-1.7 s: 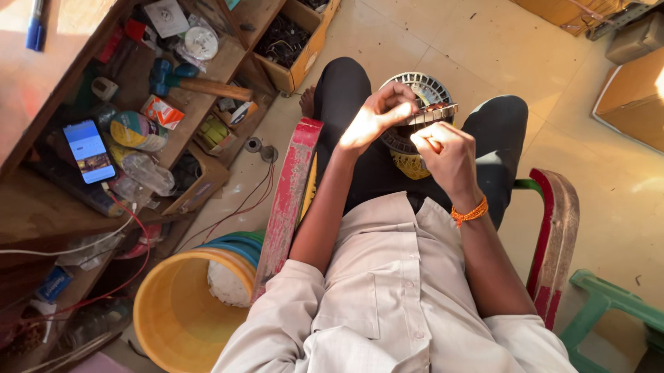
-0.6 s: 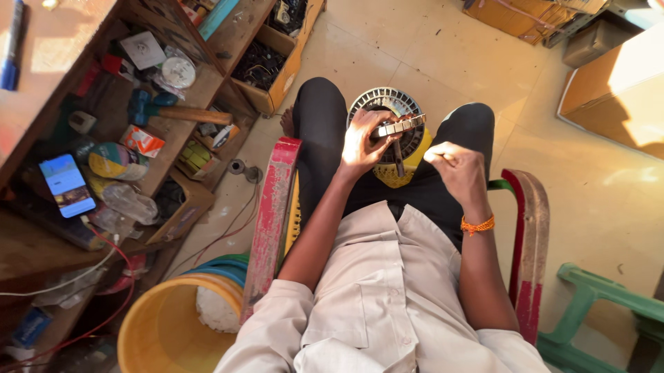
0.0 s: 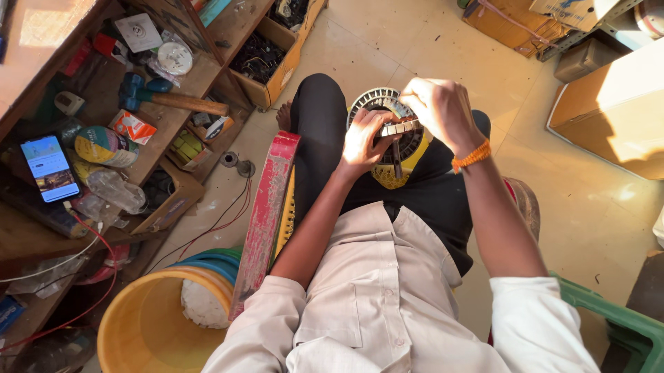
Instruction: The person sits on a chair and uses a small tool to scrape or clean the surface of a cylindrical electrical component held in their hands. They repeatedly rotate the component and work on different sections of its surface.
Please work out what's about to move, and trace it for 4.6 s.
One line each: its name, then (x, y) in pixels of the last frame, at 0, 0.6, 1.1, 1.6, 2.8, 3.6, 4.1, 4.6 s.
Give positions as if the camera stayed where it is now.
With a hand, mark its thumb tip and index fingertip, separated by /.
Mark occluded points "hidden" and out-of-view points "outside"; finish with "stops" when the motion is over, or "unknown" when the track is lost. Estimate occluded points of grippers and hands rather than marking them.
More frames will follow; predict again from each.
round metal motor stator with shaft: (399, 127) (389, 131) (401, 128) (401, 127) (401, 126) (391, 108) (402, 123) (400, 130)
left hand: (399, 138)/(395, 120) (389, 118)/(391, 107) (403, 139)/(400, 121) (400, 137)/(397, 120) (401, 136)/(398, 117) (397, 107)/(385, 81) (400, 118)/(410, 102) (403, 139)/(398, 122)
right hand: (405, 99)/(409, 97) (392, 129)/(399, 129) (420, 158)/(421, 156) (415, 107)/(418, 106) (419, 152)/(431, 160) (402, 102)/(404, 101) (410, 134)/(412, 128) (431, 154)/(433, 154)

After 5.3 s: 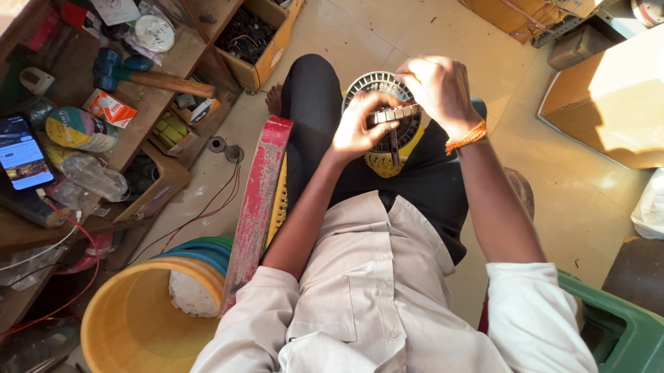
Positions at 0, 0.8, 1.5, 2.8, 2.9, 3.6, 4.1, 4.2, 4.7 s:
round metal motor stator with shaft: (395, 114) (398, 114) (366, 103) (356, 101) (359, 102) (380, 106) (377, 103) (373, 103) (379, 107)
left hand: (397, 124)/(394, 101) (385, 108)/(385, 103) (359, 111)/(357, 99) (354, 90)/(350, 55) (354, 94)/(358, 76) (358, 109)/(356, 65) (364, 100)/(368, 98) stops
right hand: (398, 72)/(401, 72) (390, 131)/(395, 131) (385, 133)/(383, 127) (366, 82)/(373, 81) (368, 96)/(374, 94) (373, 122)/(375, 123) (373, 116)/(372, 108) (373, 112)/(377, 106) (374, 120)/(375, 120)

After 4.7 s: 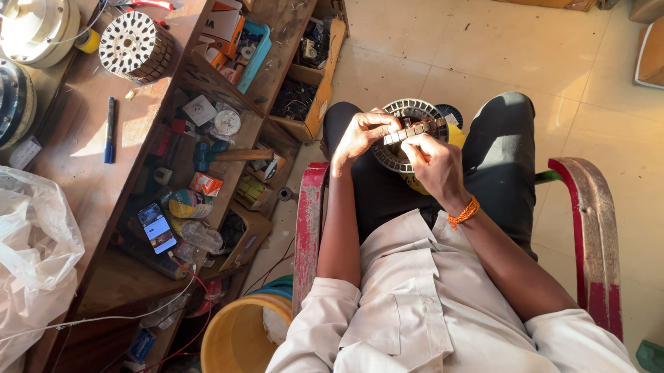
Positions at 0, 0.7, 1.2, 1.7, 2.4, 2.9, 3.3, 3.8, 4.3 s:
left hand: (396, 129)/(399, 127) (414, 139)/(405, 124) (419, 139)/(414, 120) (411, 121)/(412, 113) (424, 138)/(419, 124) (421, 138)/(415, 123) (405, 116)/(393, 92) (413, 122)/(413, 120) (422, 138)/(416, 126)
right hand: (408, 145)/(410, 144) (457, 147)/(458, 147) (419, 94)/(422, 94) (414, 122)/(420, 119) (458, 151)/(460, 150) (423, 104)/(428, 104) (414, 106)/(417, 105) (416, 146)/(425, 150) (456, 149)/(456, 148)

